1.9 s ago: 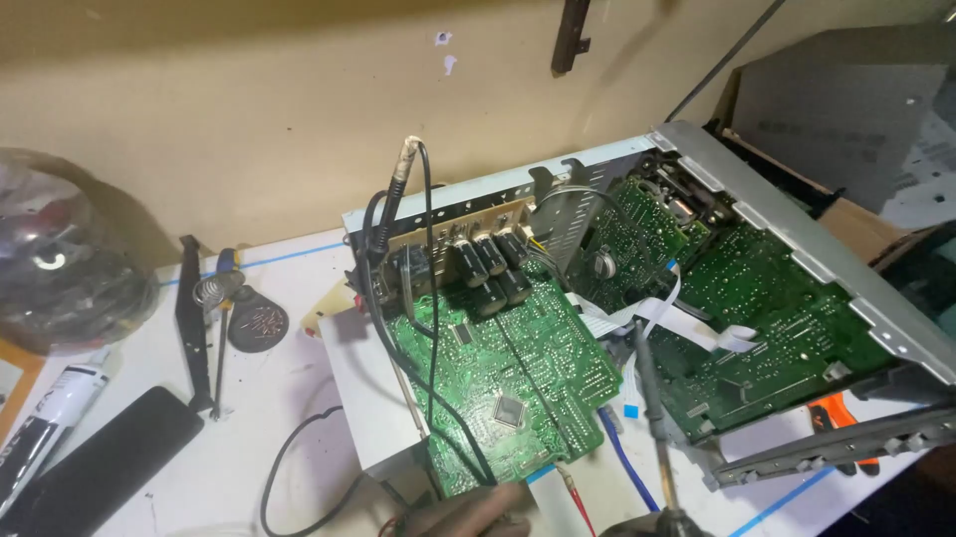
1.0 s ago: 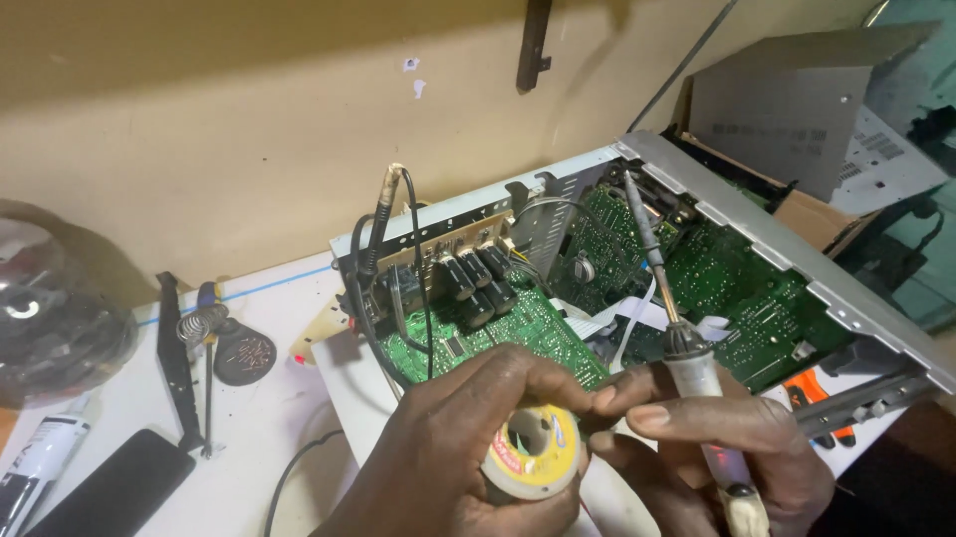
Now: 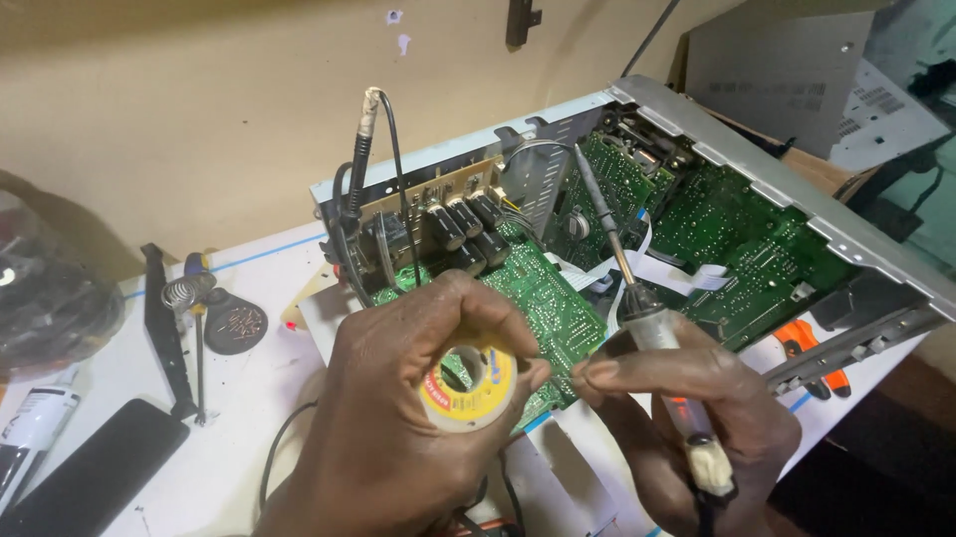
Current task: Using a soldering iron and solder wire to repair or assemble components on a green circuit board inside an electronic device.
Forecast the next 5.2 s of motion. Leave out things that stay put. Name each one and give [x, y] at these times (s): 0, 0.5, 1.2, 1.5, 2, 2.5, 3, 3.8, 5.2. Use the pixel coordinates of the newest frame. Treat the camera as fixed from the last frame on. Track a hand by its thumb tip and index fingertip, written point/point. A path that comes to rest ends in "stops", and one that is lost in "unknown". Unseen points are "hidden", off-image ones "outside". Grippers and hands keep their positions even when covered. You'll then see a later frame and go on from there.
soldering iron with clear taped handle: [639, 300] [721, 391] [696, 379] [662, 371] [644, 367] [641, 371] [639, 376] [642, 372] [650, 380]
solder wire spool with yellow label: [468, 383] [452, 368] [448, 360] [454, 362] [458, 362] [459, 361] [453, 356] [454, 355] [461, 364]
left hand: [544, 366]/[526, 351] [466, 365]/[479, 332] [449, 350]/[477, 333] [428, 372]/[478, 335] [430, 372]/[483, 331] [433, 371]/[483, 329] [444, 361]/[482, 327] [445, 359]/[481, 328] [441, 370]/[487, 334]
right hand: [580, 390]/[612, 372] [809, 393]/[728, 367] [752, 375]/[717, 375] [713, 376]/[692, 366] [691, 375]/[675, 363] [685, 382]/[669, 364] [685, 388]/[670, 366] [692, 383]/[673, 364] [698, 383]/[681, 370]

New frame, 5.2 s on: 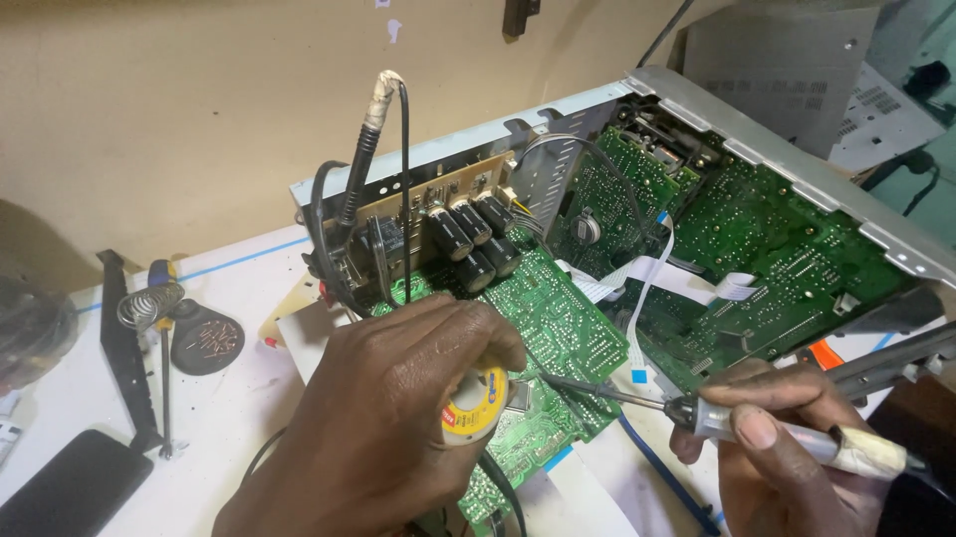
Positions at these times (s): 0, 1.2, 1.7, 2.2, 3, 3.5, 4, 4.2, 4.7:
soldering iron with clear taped handle: [686, 412] [738, 476] [833, 453] [736, 417] [722, 406] [722, 407] [739, 404] [724, 412] [723, 409]
solder wire spool with yellow label: [474, 403] [482, 400] [545, 396] [538, 392] [536, 390] [535, 389] [533, 384] [534, 389] [536, 391]
left hand: [448, 409]/[506, 368] [507, 385]/[519, 361] [535, 386]/[580, 351] [513, 396]/[568, 355] [495, 408]/[559, 354] [491, 407]/[558, 356] [507, 400]/[556, 353] [505, 399]/[558, 354] [495, 407]/[558, 357]
right hand: [745, 418]/[722, 401] [705, 456]/[725, 513] [936, 497]/[866, 448] [821, 421]/[779, 413] [797, 413]/[759, 396] [793, 414]/[757, 398] [817, 409]/[786, 400] [801, 417]/[766, 407] [799, 417]/[762, 404]

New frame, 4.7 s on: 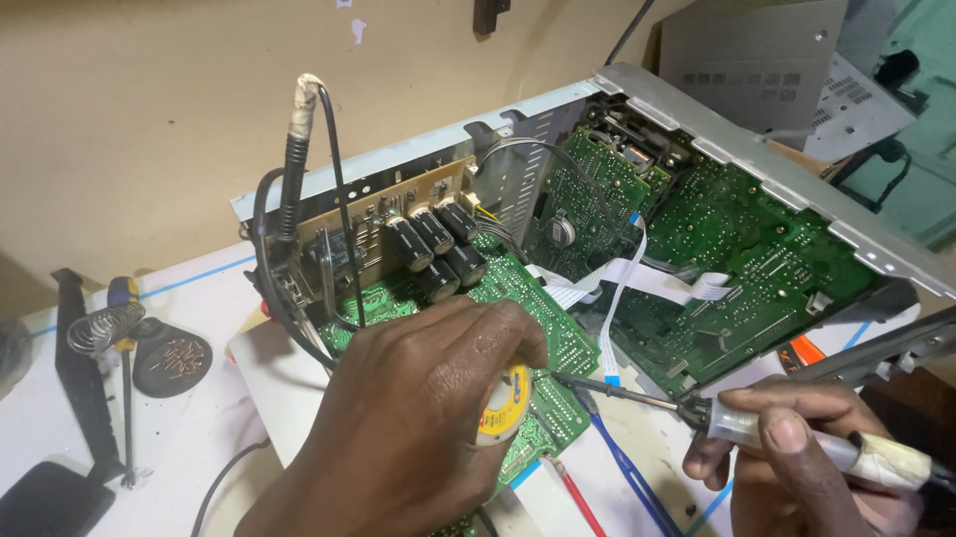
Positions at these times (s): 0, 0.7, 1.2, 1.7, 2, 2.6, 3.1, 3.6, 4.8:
soldering iron with clear taped handle: [698, 412] [696, 420] [730, 498] [735, 488] [779, 460] [738, 434] [717, 426] [717, 426] [785, 470]
solder wire spool with yellow label: [503, 404] [505, 401] [501, 398] [501, 398] [529, 392] [526, 408] stops
left hand: [463, 421]/[524, 368] [463, 420]/[527, 366] [491, 401]/[531, 363] [491, 404]/[535, 363] [502, 412]/[559, 356] [505, 420]/[558, 369] [494, 426]/[552, 371] [494, 427]/[554, 370] [511, 420]/[553, 368]
right hand: [772, 419]/[737, 406] [770, 429]/[740, 414] [727, 475]/[696, 492] [705, 509]/[684, 496] [810, 508]/[800, 455] [816, 450]/[776, 430] [787, 437]/[750, 415] [789, 432]/[753, 415] [863, 491]/[820, 468]

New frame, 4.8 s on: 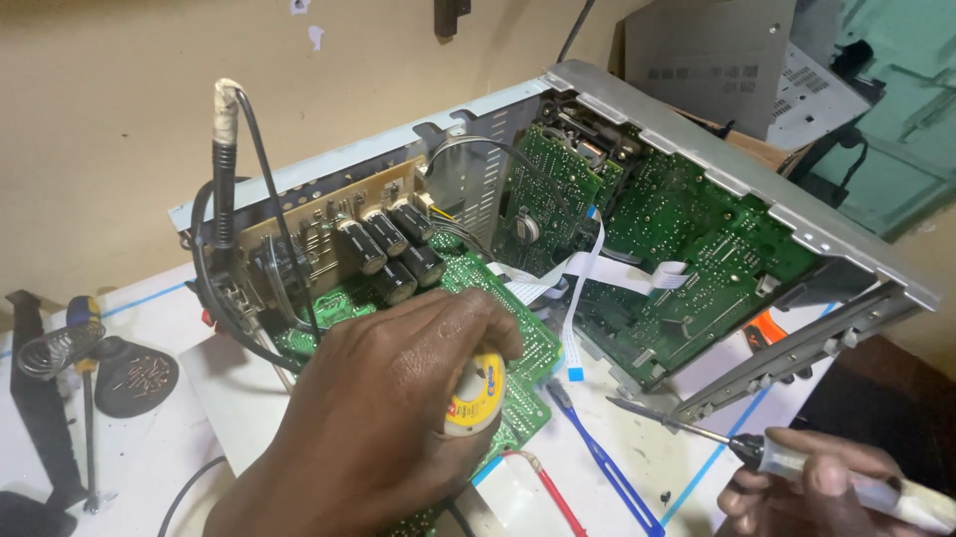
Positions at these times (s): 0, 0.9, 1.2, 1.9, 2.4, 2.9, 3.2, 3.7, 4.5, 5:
soldering iron with clear taped handle: [748, 447] [676, 401] [675, 401] [676, 403] [676, 401] [700, 408] [696, 410] [666, 403] stops
solder wire spool with yellow label: [474, 394] [477, 394] [482, 393] [485, 393] [487, 395] [484, 375] [489, 376] [474, 367] [479, 372] [479, 373]
left hand: [467, 412]/[502, 358] [456, 418]/[500, 358] [459, 426]/[503, 355] [454, 421]/[509, 360] [471, 420]/[509, 358] [495, 396]/[507, 339] [491, 403]/[513, 342] [485, 387]/[508, 347] [483, 396]/[507, 349] [484, 400]/[506, 355]
right hand: [820, 463]/[782, 443] [745, 399]/[711, 392] [742, 400]/[709, 396] [745, 402]/[710, 399] [745, 400]/[711, 396] [773, 410]/[730, 395] [772, 418]/[728, 400] [735, 410]/[694, 391] [745, 414]/[700, 396] [739, 409]/[697, 389]

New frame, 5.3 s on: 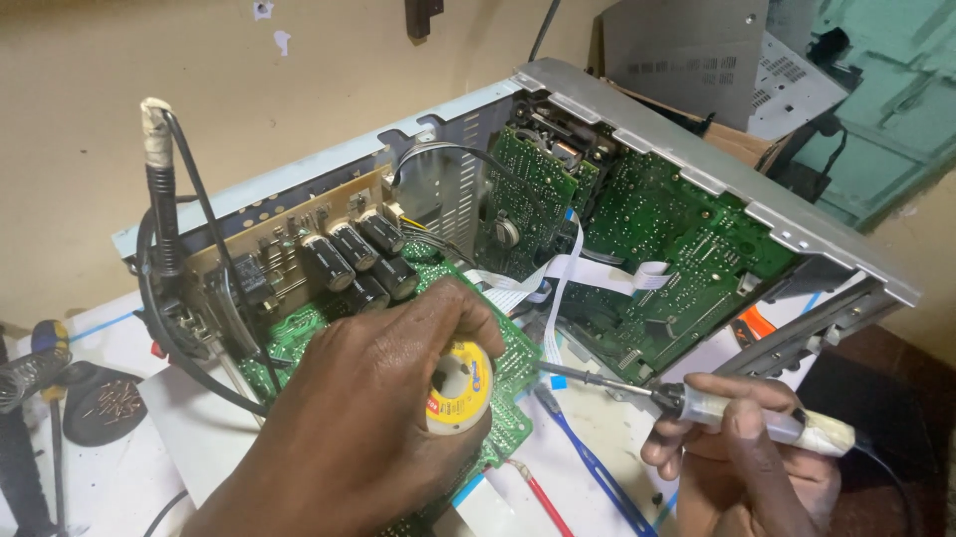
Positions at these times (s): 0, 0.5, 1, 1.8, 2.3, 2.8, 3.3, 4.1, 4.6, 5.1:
right hand: [744, 408]/[699, 390] [729, 412]/[689, 393] [733, 410]/[691, 393] [743, 409]/[696, 389] [735, 407]/[692, 390] [738, 407]/[695, 389] [736, 403]/[690, 389] [731, 404]/[694, 387] [758, 403]/[722, 395] [732, 404]/[696, 388]

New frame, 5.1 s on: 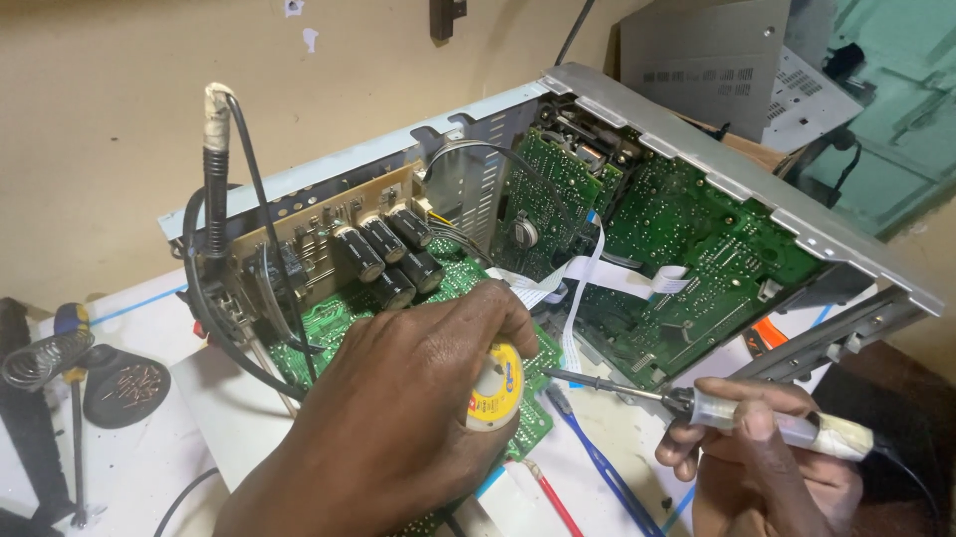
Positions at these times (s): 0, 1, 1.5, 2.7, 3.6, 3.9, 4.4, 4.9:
left hand: [480, 419]/[516, 357] [488, 426]/[518, 359] [491, 426]/[522, 358] [484, 426]/[524, 361] [496, 426]/[524, 360] [499, 411]/[519, 353] [496, 415]/[516, 352] [505, 412]/[522, 346]
right hand: [750, 409]/[712, 393] [767, 406]/[708, 394] [764, 401]/[713, 386] [749, 403]/[707, 394] [751, 409]/[707, 393] [754, 411]/[708, 394] [759, 412]/[711, 390] [774, 413]/[725, 397]

